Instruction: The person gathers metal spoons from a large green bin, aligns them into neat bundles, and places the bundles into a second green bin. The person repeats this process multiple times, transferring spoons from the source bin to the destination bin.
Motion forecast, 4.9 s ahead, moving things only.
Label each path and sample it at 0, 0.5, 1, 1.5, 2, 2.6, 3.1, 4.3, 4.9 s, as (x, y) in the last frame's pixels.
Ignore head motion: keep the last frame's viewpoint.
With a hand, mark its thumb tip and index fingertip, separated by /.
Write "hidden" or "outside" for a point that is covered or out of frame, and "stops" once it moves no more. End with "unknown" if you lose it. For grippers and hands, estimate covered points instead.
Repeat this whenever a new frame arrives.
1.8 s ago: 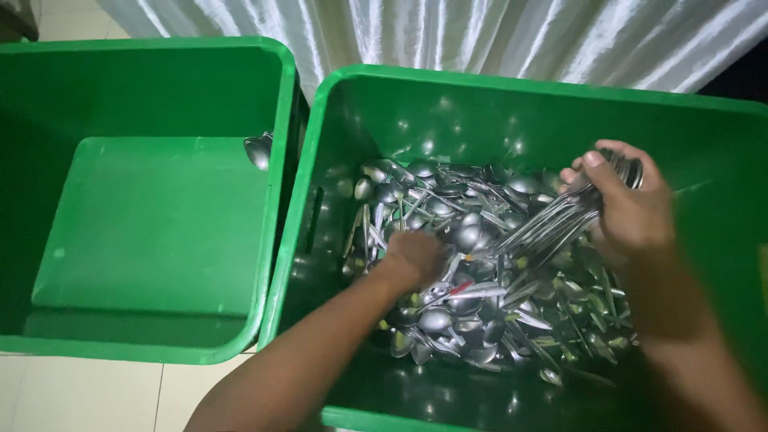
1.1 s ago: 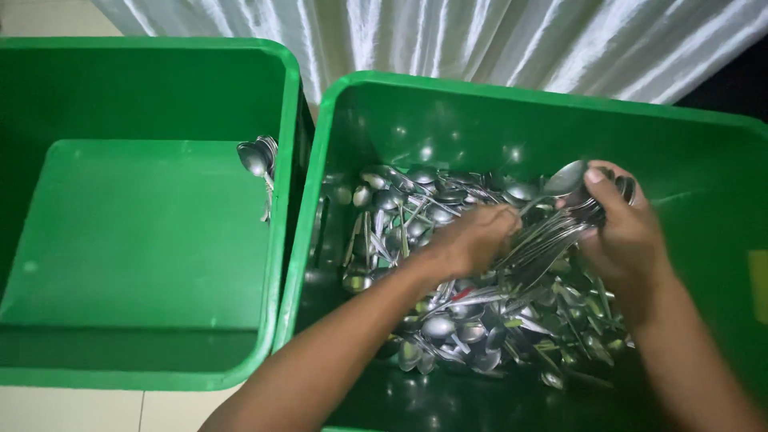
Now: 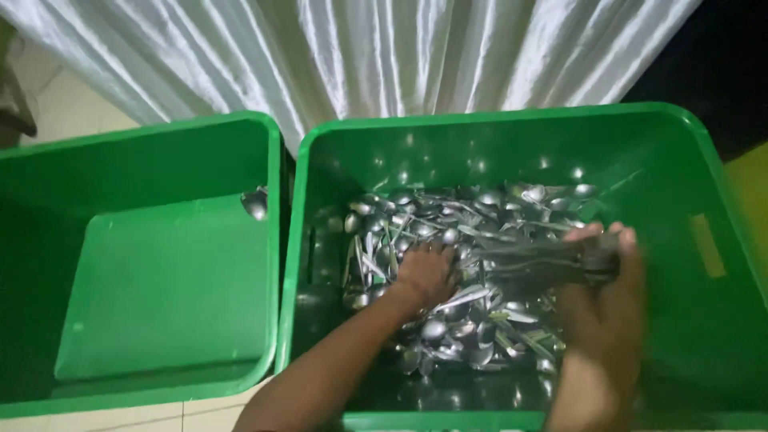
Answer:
bundle of metal spoons: (552, 262) (523, 260) (472, 242) (496, 241) (499, 230) (476, 260) (478, 272) (471, 256) (469, 269)
left hand: (458, 279)/(448, 253) (435, 232)/(432, 235) (411, 243)/(415, 235) (441, 262)/(441, 251) (396, 205)/(407, 236) (387, 224)/(382, 225) (384, 190)/(391, 184) (387, 268)/(383, 262) (382, 230)/(405, 221)
right hand: (630, 237)/(619, 229) (589, 231)/(588, 231) (511, 195)/(523, 190) (532, 189)/(551, 179) (550, 190)/(565, 183) (512, 206)/(518, 192) (460, 234)/(469, 208) (496, 207)/(495, 192) (453, 233)/(460, 210)

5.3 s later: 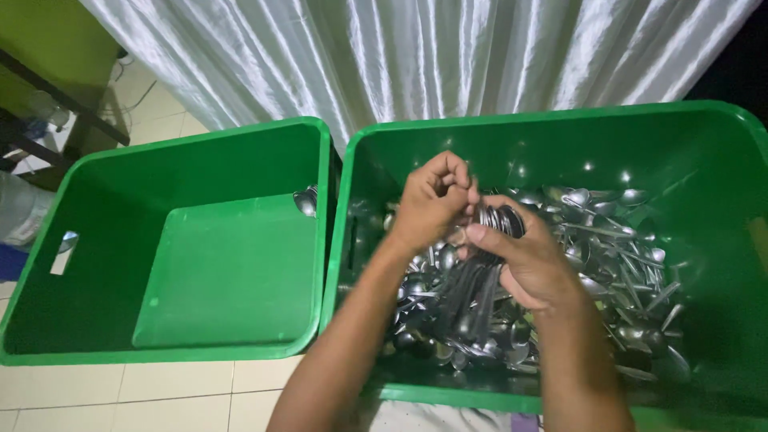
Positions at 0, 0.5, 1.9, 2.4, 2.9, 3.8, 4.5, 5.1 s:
bundle of metal spoons: (482, 264) (513, 239) (494, 256) (488, 245) (514, 237) (535, 234) (540, 237) (521, 248)
left hand: (466, 191)/(467, 182) (414, 278)/(413, 278) (497, 209)/(495, 174) (433, 162)/(456, 182) (398, 215)/(397, 217) (450, 202)/(457, 222) (420, 226)/(412, 228) (452, 188)/(453, 204)
right hand: (465, 231)/(469, 205) (544, 184)/(543, 178) (474, 216)/(490, 194) (535, 191)/(527, 177) (569, 192)/(572, 185) (573, 198)/(588, 169) (599, 199)/(603, 182) (570, 201)/(582, 181)

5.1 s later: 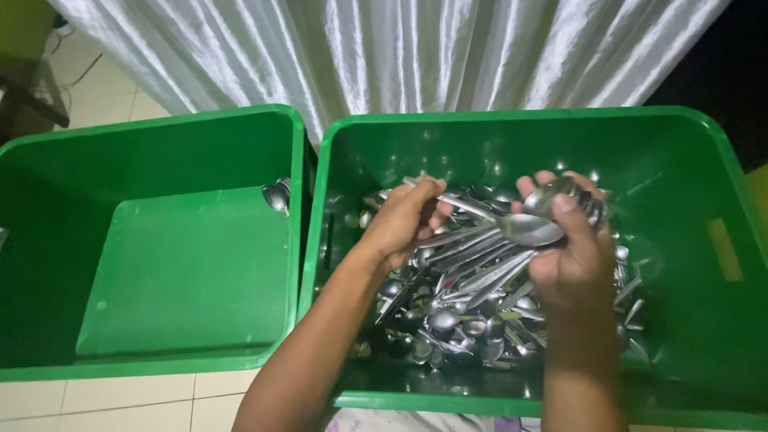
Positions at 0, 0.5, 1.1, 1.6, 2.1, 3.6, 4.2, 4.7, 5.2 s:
bundle of metal spoons: (510, 244) (535, 227) (536, 228) (539, 231) (524, 241) (489, 257) (486, 263) (476, 255) (408, 278)
metal spoon: (492, 216) (534, 203) hidden hidden hidden hidden hidden hidden hidden
left hand: (440, 180)/(441, 197) (470, 198)/(466, 217) (477, 209)/(481, 230) (478, 220)/(476, 248) (490, 231)/(493, 257) (457, 239)/(453, 249) (485, 312)/(462, 296) (469, 301)/(440, 301) (394, 283)/(382, 268)
right hand: (562, 197)/(573, 177) (597, 209)/(626, 173) (578, 210)/(605, 180) (581, 195)/(600, 178) (542, 206)/(562, 177) (528, 215)/(545, 180) (501, 224)/(517, 191) (497, 230)/(506, 187) (413, 297)/(407, 294)

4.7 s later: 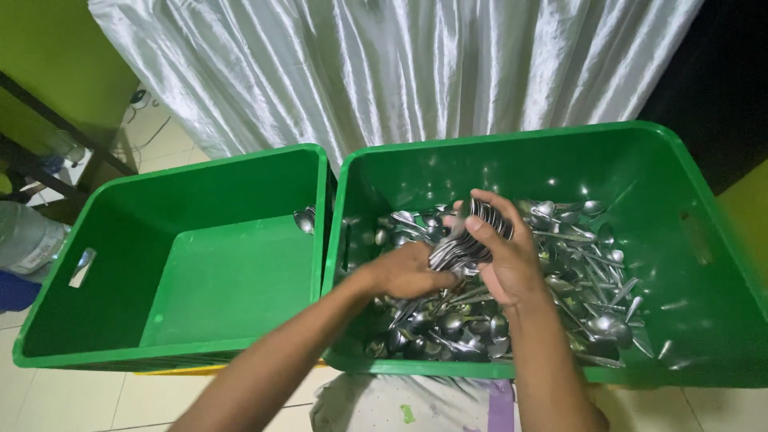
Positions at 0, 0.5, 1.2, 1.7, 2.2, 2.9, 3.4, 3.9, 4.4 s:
bundle of metal spoons: (458, 246) (409, 275) (445, 260) (405, 269) (469, 370) (411, 235) (436, 258) (433, 269) (444, 270)
left hand: (457, 286)/(435, 291) (398, 281)/(388, 270) (464, 272)/(465, 266) (423, 257)/(423, 266) (462, 412)/(497, 335) (429, 272)/(427, 268) (440, 286)/(424, 293) (435, 287)/(420, 291) (446, 301)/(426, 296)
right hand: (469, 221)/(477, 192) (413, 288)/(408, 288) (416, 277)/(411, 300) (463, 349)/(451, 294) (430, 374)/(417, 373) (765, 371)/(719, 316) outside outside outside

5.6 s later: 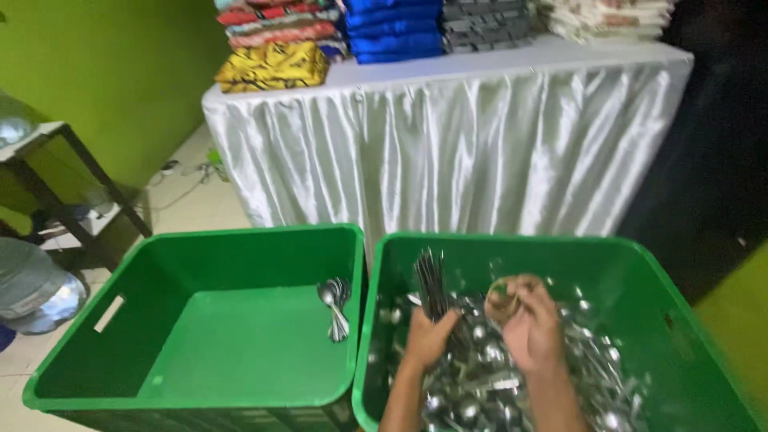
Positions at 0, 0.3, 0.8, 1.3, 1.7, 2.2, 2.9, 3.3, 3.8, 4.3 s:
bundle of metal spoons: (432, 298) (432, 307) (438, 310) (491, 374) (506, 387) (460, 331) (422, 320) (471, 383) (419, 328) (425, 319)
rubber band: (500, 300) (493, 302) (480, 300) (489, 349) (504, 369) (475, 352) (476, 329) (471, 340) (447, 358) (468, 326)
left hand: (453, 314)/(450, 323) (441, 329)/(433, 334) (443, 334)/(431, 332) (476, 387)/(458, 377) (484, 400)/(478, 376) (467, 354)/(461, 354) (446, 340)/(443, 348) (457, 390)/(443, 377) (433, 352)/(428, 346) (450, 339)/(448, 347)
right hand: (518, 290)/(519, 285) (508, 299)/(507, 286) (476, 312)/(489, 310) (487, 357)/(479, 336) (518, 345)/(493, 341) (512, 354)/(504, 368) (527, 317)/(535, 287) (457, 357)/(465, 304) (498, 378)/(498, 390) (522, 313)/(511, 294)

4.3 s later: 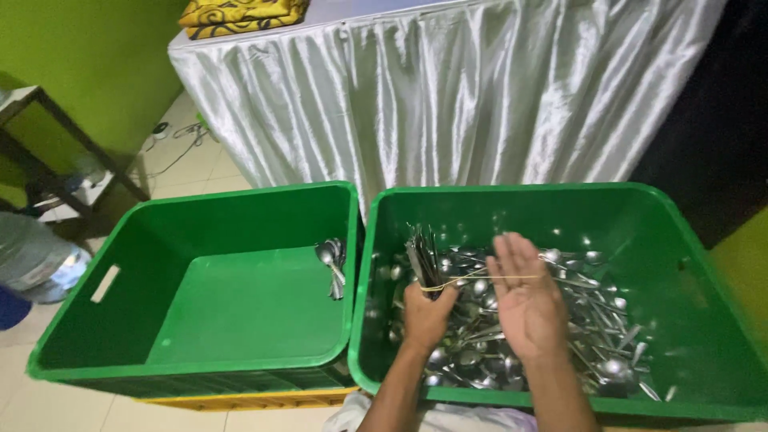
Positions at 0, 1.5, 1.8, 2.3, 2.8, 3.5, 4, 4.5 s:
bundle of metal spoons: (426, 270) (437, 274) (447, 274) (469, 286) (456, 290) (504, 324) (456, 296) (438, 292)
rubber band: (470, 280) (457, 291) (463, 289) (480, 293) (483, 284) (491, 320) (457, 307) (442, 300)
left hand: (452, 290)/(450, 297) (449, 300)/(443, 304) (459, 299)/(453, 290) (476, 313)/(471, 303) (469, 305)/(457, 292) (492, 345)/(496, 305) (473, 311)/(469, 298) (432, 269)/(449, 274)
right hand: (530, 265)/(519, 244) (503, 303)/(485, 285) (482, 280)/(481, 247) (485, 289)/(485, 248) (482, 285)/(474, 255) (528, 281)/(496, 298) (485, 310)/(479, 311) (504, 296)/(496, 280)

